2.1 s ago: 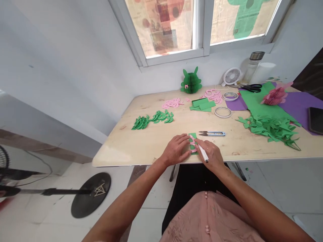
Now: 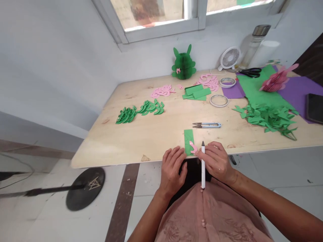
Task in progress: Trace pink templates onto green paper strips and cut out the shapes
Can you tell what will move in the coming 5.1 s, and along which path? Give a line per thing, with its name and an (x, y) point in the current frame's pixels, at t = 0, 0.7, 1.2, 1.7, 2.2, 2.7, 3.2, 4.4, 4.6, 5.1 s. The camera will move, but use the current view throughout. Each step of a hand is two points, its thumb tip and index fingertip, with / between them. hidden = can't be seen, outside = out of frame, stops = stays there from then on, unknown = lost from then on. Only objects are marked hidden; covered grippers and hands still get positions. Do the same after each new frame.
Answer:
white pen: (203, 166) (256, 125) (242, 124) (238, 121) stops
curved pink paper template: (195, 149) (236, 118) (237, 121) stops
green paper strip with traced outline: (189, 142) (189, 142) (187, 144) (182, 143) (189, 137) (189, 127) (182, 108) (177, 105) stops
light blue thread snips: (207, 125) (207, 125) (207, 125) (207, 125) (207, 125) (207, 125) (203, 126) (189, 105) (188, 105) (186, 105)
left hand: (183, 164)/(188, 157) (183, 159)/(190, 157) (184, 158)/(189, 156) (177, 154)/(181, 151) (180, 155)/(182, 145) (185, 123)/(183, 127) (180, 105)/(176, 107) (174, 100)/(171, 104) stops
right hand: (202, 156)/(193, 154) (250, 120)/(247, 114) (242, 115)/(234, 115) (204, 135)/(200, 135) (188, 134)/(193, 142) (189, 127)/(188, 133) (208, 126)/(204, 124) (186, 99)/(184, 105) (185, 99)/(184, 107) (183, 102)/(183, 109)

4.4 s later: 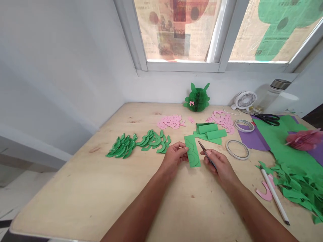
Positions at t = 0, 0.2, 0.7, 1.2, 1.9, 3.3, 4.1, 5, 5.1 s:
green paper strip with traced outline: (192, 151) (190, 151) (191, 152) (191, 151) (192, 152) (187, 146) stops
light blue thread snips: (207, 155) (206, 154) (202, 153) (200, 155) stops
left hand: (191, 148)/(185, 150) (190, 147)/(184, 149) (192, 147)/(185, 151) (191, 146)/(185, 150) (191, 147)/(186, 152) (186, 143)/(181, 147) stops
right hand: (207, 150)/(201, 154) (206, 150)/(201, 155) (202, 152)/(199, 158) (200, 155)/(199, 162) (200, 155)/(204, 168) (198, 156)/(204, 171) stops

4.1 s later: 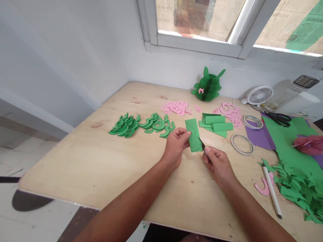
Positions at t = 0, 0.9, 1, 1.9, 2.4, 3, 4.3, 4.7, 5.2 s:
left hand: (194, 131)/(187, 135) (194, 132)/(187, 135) (195, 132)/(188, 135) (201, 142)/(201, 140) stops

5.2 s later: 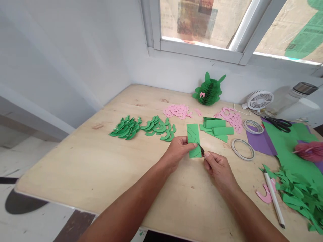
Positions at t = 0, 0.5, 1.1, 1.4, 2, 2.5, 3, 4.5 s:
right hand: (205, 151)/(208, 167) (204, 152)/(201, 163) (203, 152)/(198, 161) (203, 152)/(198, 160) (203, 152)/(204, 165) (203, 152)/(207, 168) (203, 152)/(202, 164) (203, 152)/(198, 160)

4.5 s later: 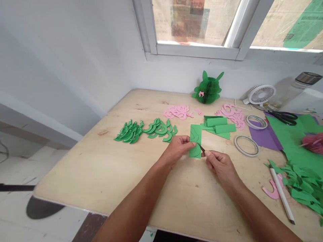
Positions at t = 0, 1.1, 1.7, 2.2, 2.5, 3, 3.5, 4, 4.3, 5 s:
green paper strip with traced outline: (196, 141) (196, 142) (196, 143) (196, 143) (196, 143) (196, 143) (196, 143) (196, 140) (195, 136) (206, 151)
light blue thread snips: (204, 151) (203, 151) (203, 151) (204, 151) (204, 152) (204, 151) (204, 151) (211, 151) (212, 152) (219, 149)
left hand: (199, 144)/(197, 147) (198, 146)/(198, 148) (199, 147)/(198, 148) (199, 146)/(197, 148) (199, 146)/(195, 149) (198, 146)/(195, 149) (198, 145)/(195, 149) (200, 143)/(199, 145) (198, 140)/(196, 143) (207, 149)/(204, 150)
right hand: (205, 150)/(200, 159) (205, 151)/(200, 159) (204, 152)/(200, 160) (204, 151)/(200, 159) (204, 151)/(199, 159) (204, 152)/(200, 159) (204, 152)/(200, 158) (210, 149)/(207, 160) (212, 147)/(207, 157) (209, 151)/(211, 154)

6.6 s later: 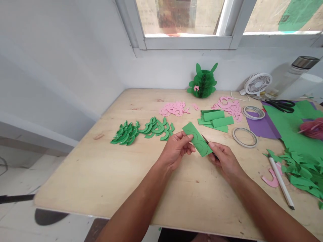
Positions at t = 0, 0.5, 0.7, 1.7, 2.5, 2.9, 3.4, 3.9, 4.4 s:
green paper strip with traced outline: (197, 139) (192, 135) (191, 136) (193, 137) (196, 139) stops
left hand: (197, 136)/(189, 140) (193, 133)/(187, 136) (193, 133)/(186, 136) (195, 134)/(188, 138) (198, 137)/(193, 141) (200, 140)/(196, 140) stops
right hand: (208, 142)/(212, 156) (205, 146)/(209, 157) (204, 146)/(209, 158) (204, 146)/(207, 157) (204, 145)/(203, 156) (204, 146)/(206, 156) (203, 145)/(202, 156) (203, 146)/(200, 154) (204, 145)/(207, 158)

